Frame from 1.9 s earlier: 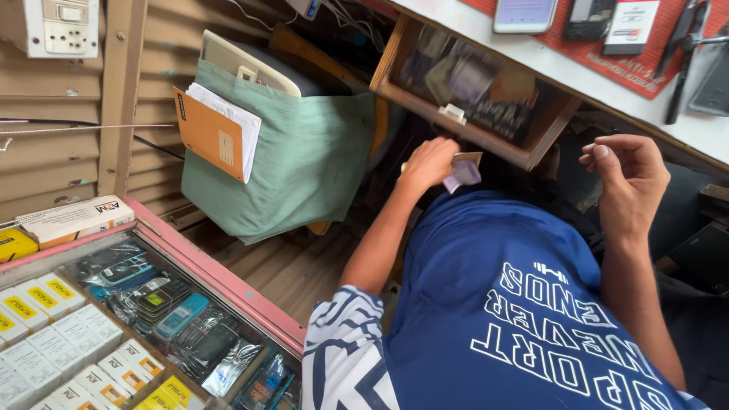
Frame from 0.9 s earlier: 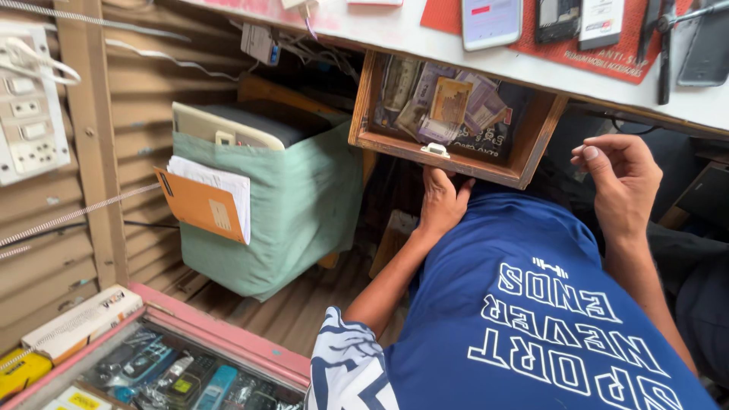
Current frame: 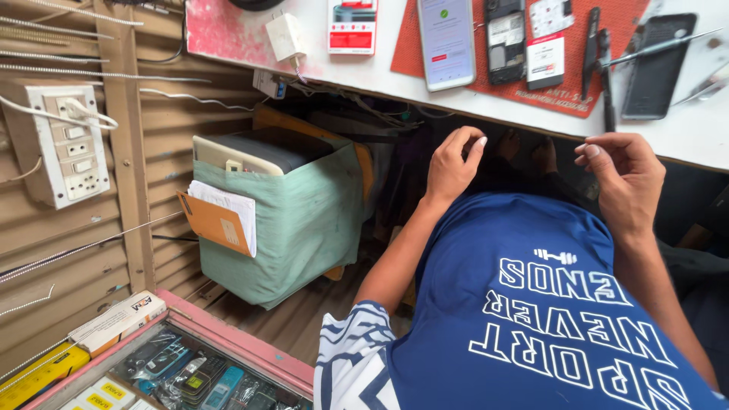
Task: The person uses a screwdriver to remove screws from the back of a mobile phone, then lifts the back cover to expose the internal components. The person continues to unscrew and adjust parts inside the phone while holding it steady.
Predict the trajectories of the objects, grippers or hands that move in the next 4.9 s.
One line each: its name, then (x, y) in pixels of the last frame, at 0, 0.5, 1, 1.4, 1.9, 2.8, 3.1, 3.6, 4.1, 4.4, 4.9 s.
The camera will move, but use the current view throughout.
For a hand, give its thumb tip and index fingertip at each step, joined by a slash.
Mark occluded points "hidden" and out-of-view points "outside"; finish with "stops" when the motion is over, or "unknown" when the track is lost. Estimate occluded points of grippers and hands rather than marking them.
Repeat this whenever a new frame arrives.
precision screwdriver with silver cap: (661, 46) (650, 51) (720, 85) (615, 185) (522, 251) (568, 355) (551, 338) outside hidden hidden hidden
left hand: (485, 136)/(482, 132) (512, 113)/(510, 108) (500, 84)/(500, 79) (543, 129)/(548, 117) (470, 247)/(491, 256) outside (548, 374)/(517, 362) (660, 305)/(652, 286) (592, 315)/(567, 312) (607, 313)/(589, 307) (588, 313)/(571, 303)
right hand: (589, 147)/(591, 146) (647, 90)/(637, 71) (695, 92)/(713, 70) (629, 182)/(673, 184) (519, 251)/(563, 247) (580, 359)/(591, 360) (568, 342)/(574, 339) outside unknown

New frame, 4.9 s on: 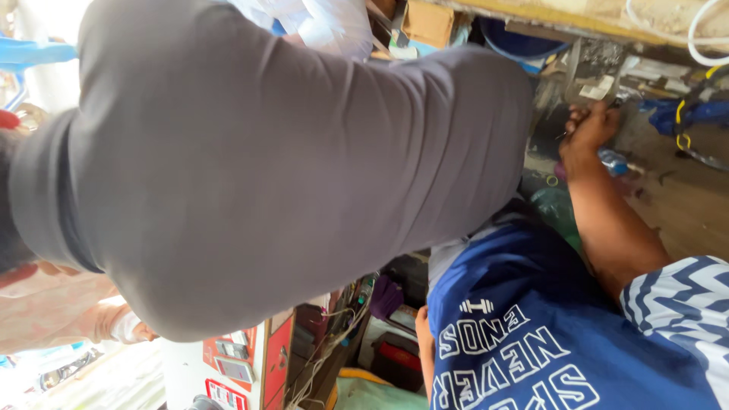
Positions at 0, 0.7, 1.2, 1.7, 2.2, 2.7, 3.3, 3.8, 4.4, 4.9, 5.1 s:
precision screwdriver with silver cap: hidden hidden hidden (220, 256) (240, 255) (208, 293) (207, 282) (215, 278) (226, 272) (220, 281) (219, 285)
clear plastic box of small parts: (592, 75) (488, 258) (332, 255) (234, 269) (240, 267) stops
clump of metal screws: hidden (459, 268) (317, 276) (225, 286) (206, 309) stops
left hand: (436, 282)/(439, 283) (347, 303)/(351, 298) (309, 340)/(313, 332) (274, 369)/(274, 363) (221, 310)/(207, 310) (209, 304)/(196, 303) (204, 306)/(192, 305) (208, 297)/(196, 297) (210, 298)/(194, 299) (210, 307)/(199, 306) (216, 308)/(203, 307)
right hand: (614, 55)/(613, 66) (482, 263)/(487, 269) (337, 258)/(331, 248) (223, 263)/(223, 262) (243, 262)/(241, 260) (212, 291)/(202, 296) (212, 285)/(207, 287) (216, 281)/(214, 283) (226, 276)/(225, 277) (219, 284)/(217, 285) (221, 291)/(213, 289)

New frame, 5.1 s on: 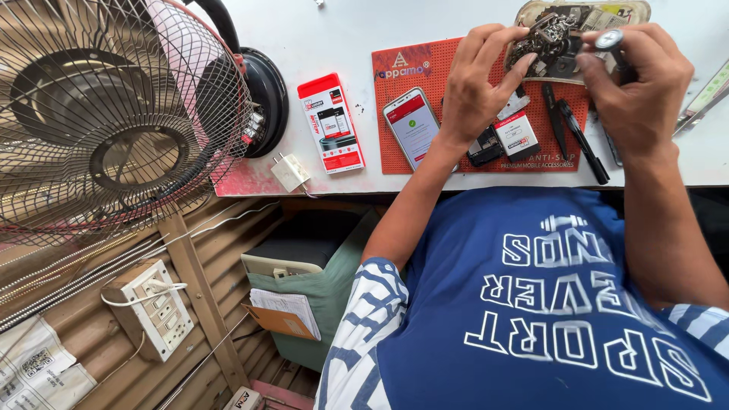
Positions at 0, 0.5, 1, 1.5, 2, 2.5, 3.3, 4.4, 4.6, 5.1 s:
precision screwdriver with silver cap: (618, 57) (591, 47) (591, 55) (594, 45) (607, 38) (604, 36) (560, 102) (489, 123) (484, 123) (463, 106)
clump of metal screws: (547, 36) (550, 36) (549, 42) (552, 43) (552, 46) (562, 41) (529, 40) stops
left hand: (533, 57)/(527, 26) (539, 55)/(531, 39) (539, 59)/(532, 36) (544, 59)/(540, 34) (547, 57)/(543, 33) (557, 52)/(561, 26) (483, 125)/(467, 123) (458, 134)/(441, 128) (459, 133)/(443, 126) (448, 116)/(437, 109)
right hand: (583, 56)/(592, 40) (573, 59)/(579, 48) (577, 65)/(581, 54) (578, 61)/(588, 47) (579, 51)/(581, 45) (579, 48)/(582, 46) (538, 116)/(598, 83) (474, 128)/(513, 114) (470, 130)/(505, 116) (464, 115)/(482, 99)

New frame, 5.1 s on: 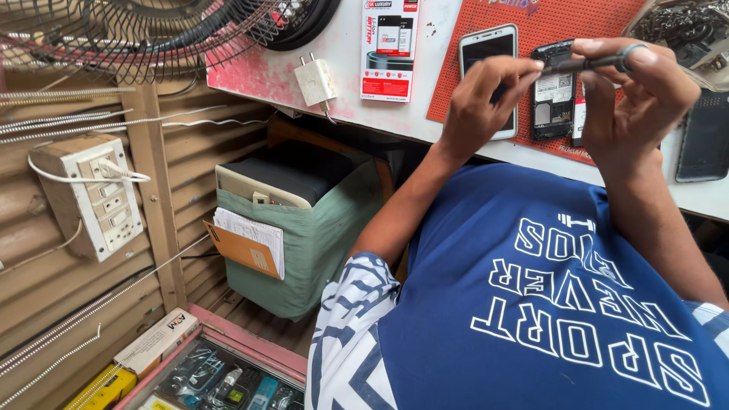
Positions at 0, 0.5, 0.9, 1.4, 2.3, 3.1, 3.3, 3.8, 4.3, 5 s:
precision screwdriver with silver cap: (595, 64) (569, 31) (565, 33) (565, 33) (566, 30) (563, 26) (556, 21) (562, 14) (550, 18) outside
black phone with back removed: (554, 91) (554, 91) (554, 91) (554, 91) (550, 80) (546, 74) (545, 74) (542, 73) (539, 73) (555, 45)
left hand: (536, 78)/(533, 64) (528, 41)/(543, 25) (530, 48)/(542, 27) (532, 54)/(548, 25) (540, 135)/(542, 112) (531, 123)/(534, 112) (530, 124)/(534, 112) (530, 123)/(534, 110) (521, 128)/(526, 111) (596, 54)/(600, 37)
right hand: (580, 78)/(639, 59) (568, 35)/(600, 26) (563, 36)/(590, 30) (565, 35)/(584, 27) (560, 50)/(599, 37) (540, 35)/(594, 20) (542, 33)/(586, 16) (551, 22)/(588, 12) (540, 24)/(574, 11) (724, 45)/outside

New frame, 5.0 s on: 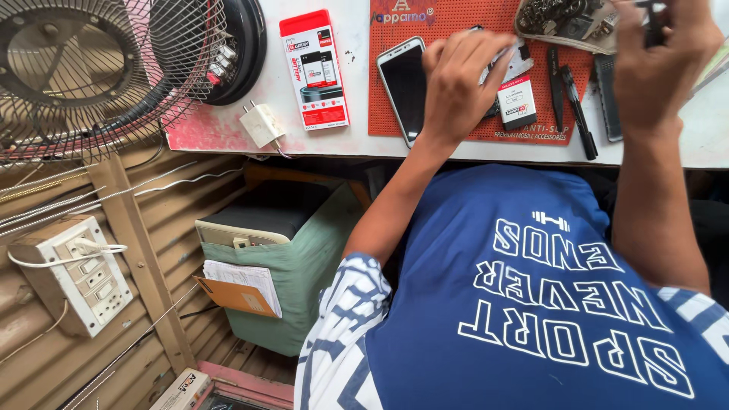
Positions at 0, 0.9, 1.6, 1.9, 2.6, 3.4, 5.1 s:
precision screwdriver with silver cap: (653, 23) (643, 2) (622, 3) outside (676, 2) (609, 102) (510, 20)
clump of metal screws: (549, 11) outside outside (574, 3) (570, 13) stops
black phone with back removed: (490, 91) (490, 91) (490, 91) (490, 91) (490, 91) (490, 91) (474, 83)
left hand: (512, 58)/(510, 43) (573, 6)/outside (575, 6)/outside (576, 11)/outside (575, 38)/(574, 23) (516, 113)/(520, 108) (471, 33)/(494, 13)
right hand: (628, 24)/(643, 8) (606, 12)/(605, 7) (596, 13)/(604, 0) (606, 10)/(607, 6) (652, 28)/(659, 8) (574, 99)/(615, 79) (522, 19)/(548, 4)

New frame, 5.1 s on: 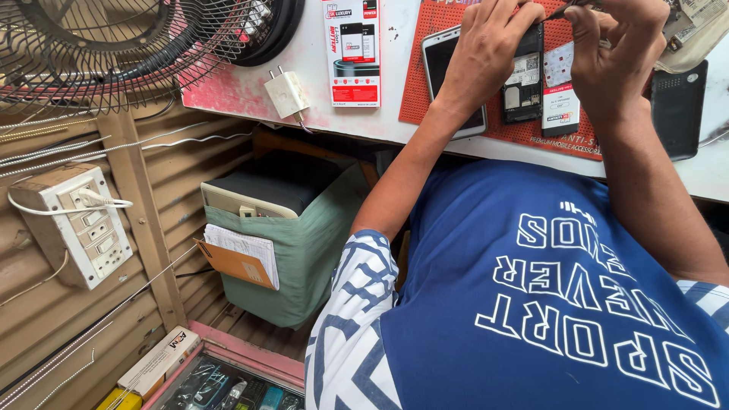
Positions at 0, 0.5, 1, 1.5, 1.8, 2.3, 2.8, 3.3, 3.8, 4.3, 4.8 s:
precision screwdriver with silver cap: (566, 9) (571, 13) (578, 13) (682, 31) outside (705, 28) (688, 28) (667, 30) (657, 25) (687, 28) (696, 47)
clump of metal screws: (630, 11) (630, 11) (630, 11) (630, 11) (630, 11) (647, 9) (627, 13) (626, 12) (618, 9) (631, 9) hidden
black phone with back removed: (523, 73) (521, 71) (521, 72) (526, 71) (515, 48) stops
left hand: (519, 19)/outside (499, 59)/(506, 43) (519, 123)/(517, 80) (528, 93)/(524, 69) (598, 38)/(602, 16) (631, 22)/outside (602, 31)/(608, 1) (609, 29)/(609, 6) (597, 26)/(597, 8) (604, 28)/(603, 9) (647, 44)/(658, 20)
right hand: (578, 11)/outside (562, 20)/(605, 7) (578, 12)/(607, 6) (714, 13)/outside (713, 42)/(727, 22) (676, 27)/(701, 7) (664, 24)/(681, 14) (654, 34)/(672, 15) (643, 28)/(661, 6) (657, 31)/(679, 18) (682, 22)/outside

